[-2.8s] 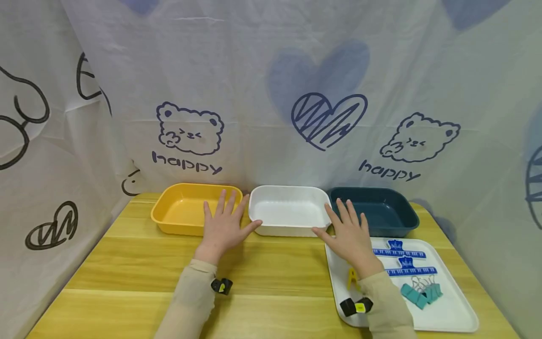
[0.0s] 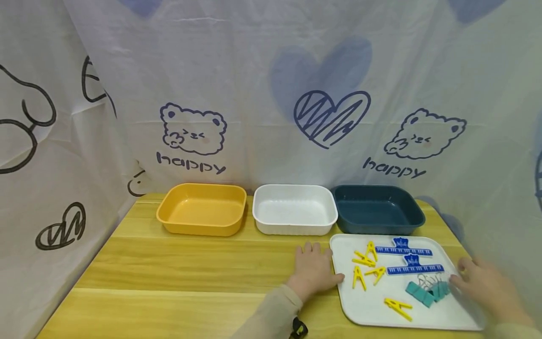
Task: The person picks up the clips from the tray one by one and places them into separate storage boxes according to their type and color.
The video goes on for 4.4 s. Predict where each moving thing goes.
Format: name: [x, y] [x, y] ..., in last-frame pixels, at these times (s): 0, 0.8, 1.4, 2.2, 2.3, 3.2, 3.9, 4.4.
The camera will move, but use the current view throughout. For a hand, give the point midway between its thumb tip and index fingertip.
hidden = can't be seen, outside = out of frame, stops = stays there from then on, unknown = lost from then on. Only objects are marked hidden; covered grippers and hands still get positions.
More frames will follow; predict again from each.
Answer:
white rectangular tray: [405, 282] [402, 282] [388, 283] [358, 282] [353, 282] [312, 280] [301, 279] [300, 280]
left hand: [331, 259] [328, 263] [315, 265] [286, 271] [281, 271] [247, 270] [237, 271] [238, 261]

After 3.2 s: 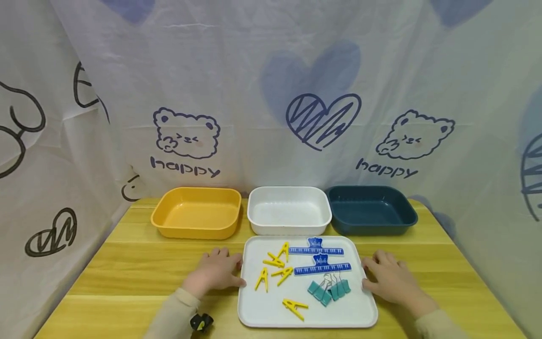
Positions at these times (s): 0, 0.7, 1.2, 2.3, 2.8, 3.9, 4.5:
white rectangular tray: [307, 281] [296, 280] stops
left hand: [242, 273] [232, 273] [233, 263] [185, 201] [168, 195] [167, 211] unknown
right hand: [355, 271] [347, 271] [346, 265] [315, 243] [294, 249] [277, 264] [278, 266]

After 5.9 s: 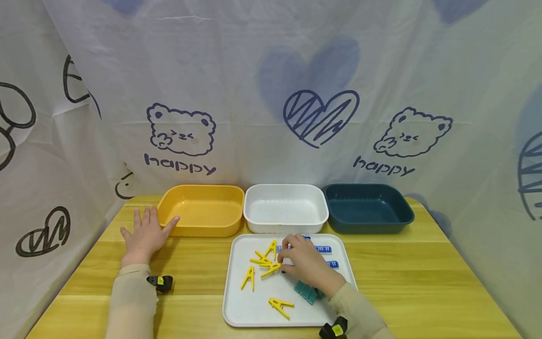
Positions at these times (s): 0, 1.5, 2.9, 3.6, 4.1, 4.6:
yellow clothespin: [272, 269] [238, 230] [221, 215] [220, 219] stops
right hand: [276, 262] [246, 229] [228, 215] stops

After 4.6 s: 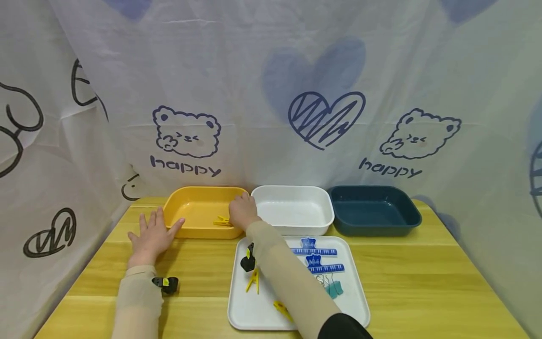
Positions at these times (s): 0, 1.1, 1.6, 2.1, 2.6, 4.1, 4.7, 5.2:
right hand: [233, 215] [232, 214] [237, 214] [247, 219] [255, 225] [269, 259] [270, 261] [268, 257]

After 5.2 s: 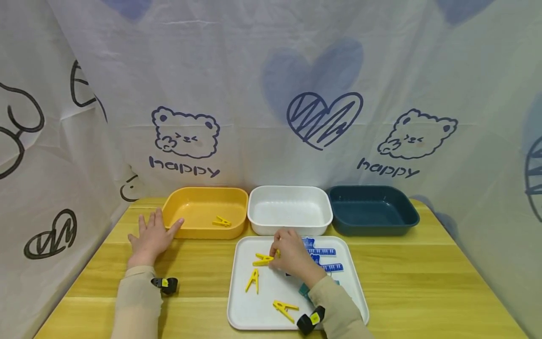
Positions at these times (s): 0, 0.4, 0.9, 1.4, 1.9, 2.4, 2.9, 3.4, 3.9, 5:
yellow clothespin: [265, 259] [262, 253] [251, 242] [240, 229] [235, 218] [233, 214] [229, 212] [230, 214] stops
right hand: [267, 256] [265, 252] [255, 240] [247, 230] [242, 219] [238, 214] [234, 213] stops

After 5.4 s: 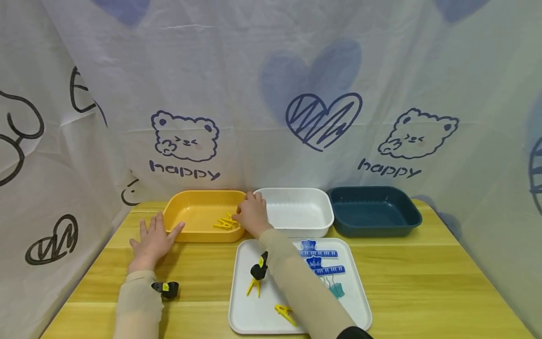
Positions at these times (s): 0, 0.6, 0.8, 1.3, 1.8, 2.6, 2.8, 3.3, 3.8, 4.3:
yellow clothespin: [255, 284] [255, 284] [255, 284] [255, 284] [255, 284] [255, 284] [255, 284] [256, 282] [253, 280] [251, 274]
right hand: [236, 214] [239, 216] [240, 219] [246, 227] [249, 241] [253, 265] [255, 269] [257, 272] [259, 271] [257, 265]

